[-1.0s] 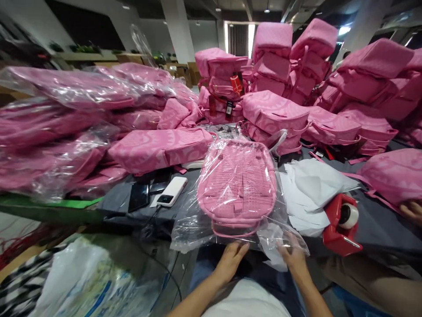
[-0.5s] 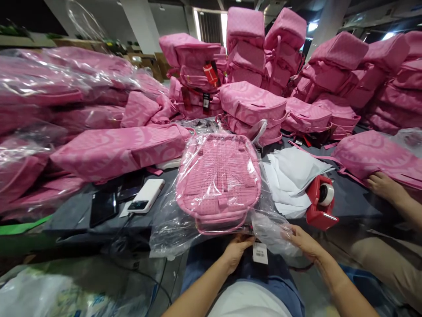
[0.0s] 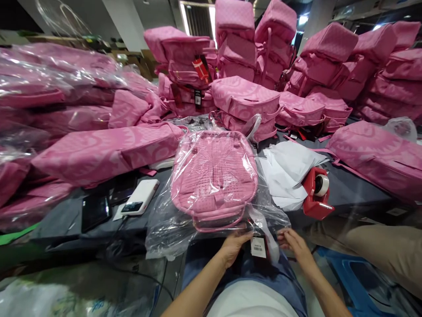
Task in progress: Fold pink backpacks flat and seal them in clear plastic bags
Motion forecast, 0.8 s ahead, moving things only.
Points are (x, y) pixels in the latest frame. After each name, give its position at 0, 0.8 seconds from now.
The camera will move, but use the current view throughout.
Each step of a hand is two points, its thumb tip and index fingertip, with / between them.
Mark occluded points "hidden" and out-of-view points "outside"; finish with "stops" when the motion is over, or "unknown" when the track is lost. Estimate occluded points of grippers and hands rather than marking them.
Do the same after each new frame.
right hand: (279, 235)/(273, 237) (268, 233)/(270, 234)

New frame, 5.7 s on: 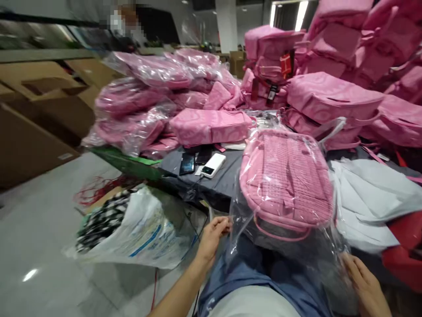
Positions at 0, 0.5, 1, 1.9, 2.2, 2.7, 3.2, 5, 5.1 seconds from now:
pink backpack with mesh back: (286, 180) (285, 179) (278, 180) (285, 182) (286, 179) (286, 181) (286, 180) hidden (277, 183)
clear plastic bag: (285, 204) (285, 209) (276, 207) (282, 193) (282, 193) (282, 191) (282, 189) hidden (275, 190)
left hand: (229, 215)/(230, 218) (225, 212)/(219, 220) unknown

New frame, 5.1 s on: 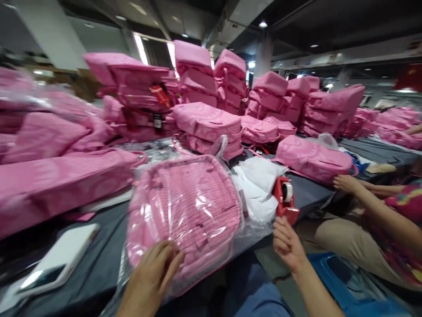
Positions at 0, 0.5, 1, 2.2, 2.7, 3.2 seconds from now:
pink backpack with mesh back: (185, 216) (189, 210) (190, 207) (184, 214) (186, 215) (178, 207)
clear plastic bag: (185, 225) (188, 220) (189, 217) (187, 224) (187, 224) (175, 217)
left hand: (185, 252)/(180, 257) (184, 244)/(178, 261) (184, 245)/(178, 260) (142, 268)/(148, 267) (145, 267)/(150, 267) (153, 261)/(151, 269)
right hand: (281, 216)/(286, 227) (217, 237)/(224, 238) (214, 241)/(225, 230) (295, 195)/(295, 203) (292, 213)/(298, 224) (185, 271)/(203, 264)

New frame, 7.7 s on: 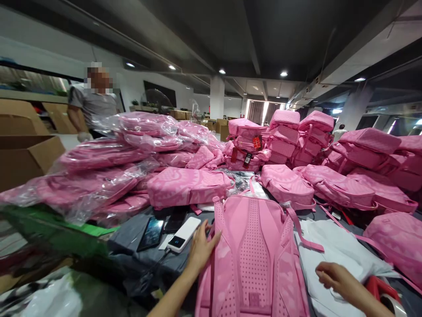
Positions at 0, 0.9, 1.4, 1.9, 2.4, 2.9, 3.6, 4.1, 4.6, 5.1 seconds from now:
pink patterned backpack: (253, 260) (248, 241) (245, 238) (251, 249) (250, 250) (252, 245) (248, 237) (247, 243) (247, 248) (249, 242)
left hand: (221, 229)/(211, 220) (205, 198)/(202, 202) (207, 189)/(205, 194) unknown
right hand: (309, 275)/(315, 283) (211, 215)/(214, 221) (215, 204)/(212, 195) (242, 286)/(242, 290) (290, 205)/(290, 203) (288, 203)/(293, 214) (279, 225)/(283, 219) unknown

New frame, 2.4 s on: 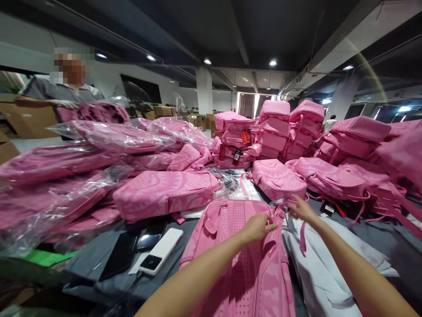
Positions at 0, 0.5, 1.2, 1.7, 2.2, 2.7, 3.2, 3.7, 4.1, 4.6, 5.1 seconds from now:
pink patterned backpack: (239, 262) (240, 256) (235, 248) (236, 253) (236, 257) (238, 252) (241, 284) (238, 277) (243, 269) (240, 269) (242, 275)
left hand: (276, 224)/(271, 224) (271, 226)/(276, 216) (274, 219)/(270, 222) unknown
right hand: (282, 206)/(282, 203) (279, 204)/(285, 216) (269, 235)/(273, 226) unknown

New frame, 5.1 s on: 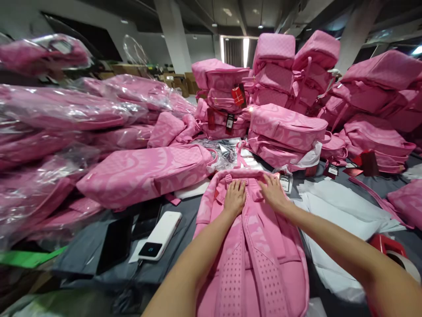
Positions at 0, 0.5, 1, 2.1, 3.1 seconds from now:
pink patterned backpack: (249, 247) (247, 234) (251, 218) (258, 252) (248, 242)
left hand: (244, 193)/(245, 183) (249, 223)/(254, 217) (251, 250)/(250, 234) (254, 224)/(246, 199) (267, 219)/(264, 208)
right hand: (260, 196)/(257, 187) (244, 243)/(236, 229) (256, 240)/(246, 229) (252, 195)/(248, 197) (288, 137)/(284, 141)

